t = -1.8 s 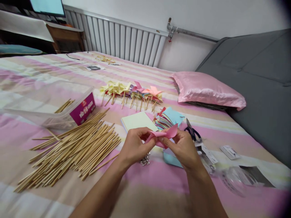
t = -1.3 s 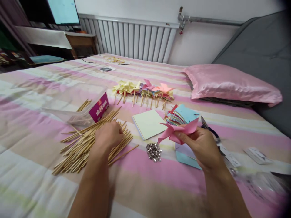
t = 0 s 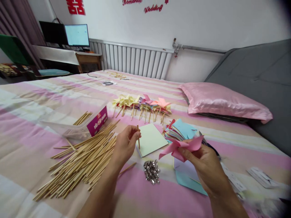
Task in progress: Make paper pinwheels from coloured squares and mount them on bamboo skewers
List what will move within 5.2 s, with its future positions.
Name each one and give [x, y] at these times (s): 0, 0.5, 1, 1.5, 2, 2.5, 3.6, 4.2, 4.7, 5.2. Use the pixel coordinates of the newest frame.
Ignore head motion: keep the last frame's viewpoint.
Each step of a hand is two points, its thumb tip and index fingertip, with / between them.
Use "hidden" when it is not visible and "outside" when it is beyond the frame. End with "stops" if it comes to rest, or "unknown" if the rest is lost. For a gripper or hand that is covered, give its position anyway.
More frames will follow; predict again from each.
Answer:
pink paper pinwheel: [182, 148] [179, 148] [176, 155] [171, 157] stops
bamboo skewer: [138, 137] [142, 136] [147, 132] [154, 144] [155, 148] stops
left hand: [140, 132]/[140, 132] [139, 142]/[143, 142] [145, 134]/[149, 137] [151, 146]/[155, 147] [153, 148]/[156, 149] [152, 147]/[156, 149] [153, 148]/[157, 151] stops
right hand: [178, 149]/[178, 143] [177, 148]/[175, 145] [177, 151]/[174, 154] [177, 152]/[172, 153] [176, 153]/[172, 153] [176, 153]/[172, 153] [178, 152]/[175, 152] stops

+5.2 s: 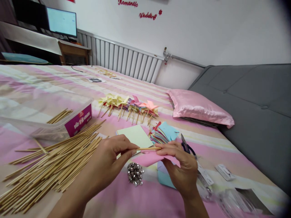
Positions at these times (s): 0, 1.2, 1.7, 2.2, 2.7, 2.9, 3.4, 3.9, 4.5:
pink paper pinwheel: [152, 158] [154, 159] [155, 158] [159, 156] [150, 129] [149, 129] [156, 133] [157, 126] [178, 138]
bamboo skewer: [141, 149] [143, 151] [144, 151] [145, 153] [139, 139] [143, 143] [150, 146] [151, 145] [161, 145]
left hand: [136, 149]/[142, 151] [135, 152]/[144, 153] [135, 153]/[147, 154] [138, 155]/[153, 153] [142, 142]/[143, 141] [146, 144]/[146, 144] [153, 147]/[152, 148] [157, 150]/[156, 151] unknown
right hand: [160, 153]/[158, 154] [159, 155]/[160, 156] [160, 154]/[161, 155] [162, 152]/[164, 152] [172, 141]/[184, 130] [169, 139]/[171, 137] [161, 140]/[156, 148] [158, 141]/[154, 140] [157, 144]/[152, 147]

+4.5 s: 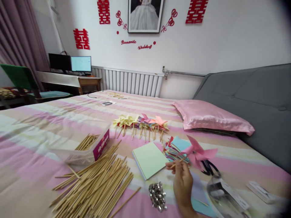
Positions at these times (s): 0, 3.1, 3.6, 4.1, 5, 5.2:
pink paper pinwheel: [196, 153] [176, 146] [176, 143] [175, 143] [160, 145] [159, 145]
bamboo skewer: [180, 162] [168, 156] [170, 156] [168, 155] [156, 163] [156, 165]
right hand: [176, 160]/[171, 164] [167, 158]/[163, 161] [168, 156]/[163, 159] [166, 156]/[162, 159] [155, 161]/[152, 169] [155, 161]/[153, 172]

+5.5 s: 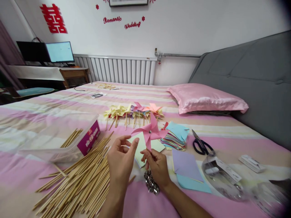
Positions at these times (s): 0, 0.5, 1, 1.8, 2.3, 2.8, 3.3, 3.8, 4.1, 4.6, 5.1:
pink paper pinwheel: [151, 132] [146, 133] [145, 132] [145, 131] [137, 137] [135, 139] [136, 140] [136, 140] [133, 140] [135, 134] [159, 101]
bamboo skewer: [147, 154] [146, 155] [146, 149] [146, 147] [141, 152] [139, 155] [139, 155] [138, 156] [136, 155] [138, 152] [155, 122]
left hand: [138, 140]/[133, 138] [134, 139]/[132, 140] [135, 142]/[133, 145] [142, 147]/[140, 151] [138, 139]/[136, 136] [139, 141]/[136, 138] [140, 141]/[137, 139] [140, 142]/[137, 139] [135, 140]/[134, 140] [134, 138]/[129, 133] [126, 139]/[124, 138]
right hand: [144, 151]/[140, 155] [142, 154]/[139, 159] [145, 151]/[140, 156] [146, 150]/[141, 155] [141, 156]/[136, 161] [139, 159]/[134, 164] [138, 160]/[133, 166] [138, 161]/[133, 167] [135, 164]/[133, 162] [136, 159]/[139, 160] [152, 130]/[153, 132]

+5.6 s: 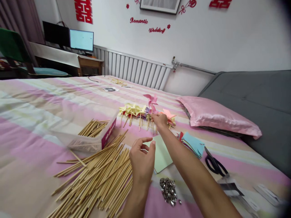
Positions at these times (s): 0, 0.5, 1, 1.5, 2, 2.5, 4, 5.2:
pink paper pinwheel: [151, 101] [150, 109] [149, 107] stops
bamboo skewer: [152, 113] [148, 115] [145, 117] [142, 118] stops
left hand: [154, 141]/[152, 140] [154, 142]/[154, 141] [155, 142]/[154, 141] [163, 142]/[158, 140] [176, 148]/[169, 146] [175, 149]/[170, 147] [184, 158]/[179, 156] [203, 193]/[207, 187]
right hand: [153, 113]/[153, 115] [144, 118]/[145, 118] [146, 114]/[147, 115] [208, 149]/[208, 146] [219, 155]/[215, 152] [203, 187]/[196, 165] [213, 185]/[204, 175] [212, 186]/[203, 175]

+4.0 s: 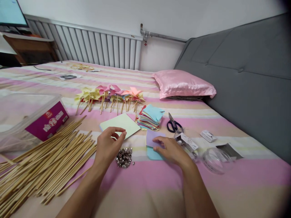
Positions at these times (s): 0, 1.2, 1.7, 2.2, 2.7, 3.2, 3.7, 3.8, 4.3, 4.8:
purple paper square: [154, 139] [154, 139] [155, 137] [153, 137] [157, 129] [141, 134] [136, 145] [137, 146] [139, 150] [140, 145]
left hand: [126, 132]/[124, 132] [145, 156]/[151, 150] [143, 158]/[150, 144] [143, 158]/[150, 146] [143, 159]/[150, 148] [127, 128]/[137, 133] [136, 138]/[140, 139] [137, 139]/[140, 141] [139, 142]/[142, 143] [136, 135]/[138, 143]
right hand: [156, 147]/[153, 141] [154, 148]/[152, 141] [155, 144]/[152, 142] [161, 140]/[157, 143] [165, 128]/[162, 128] [150, 129]/[148, 125] [141, 137]/[141, 136] [143, 136]/[143, 138] [146, 135]/[145, 135] [153, 128]/[149, 135]

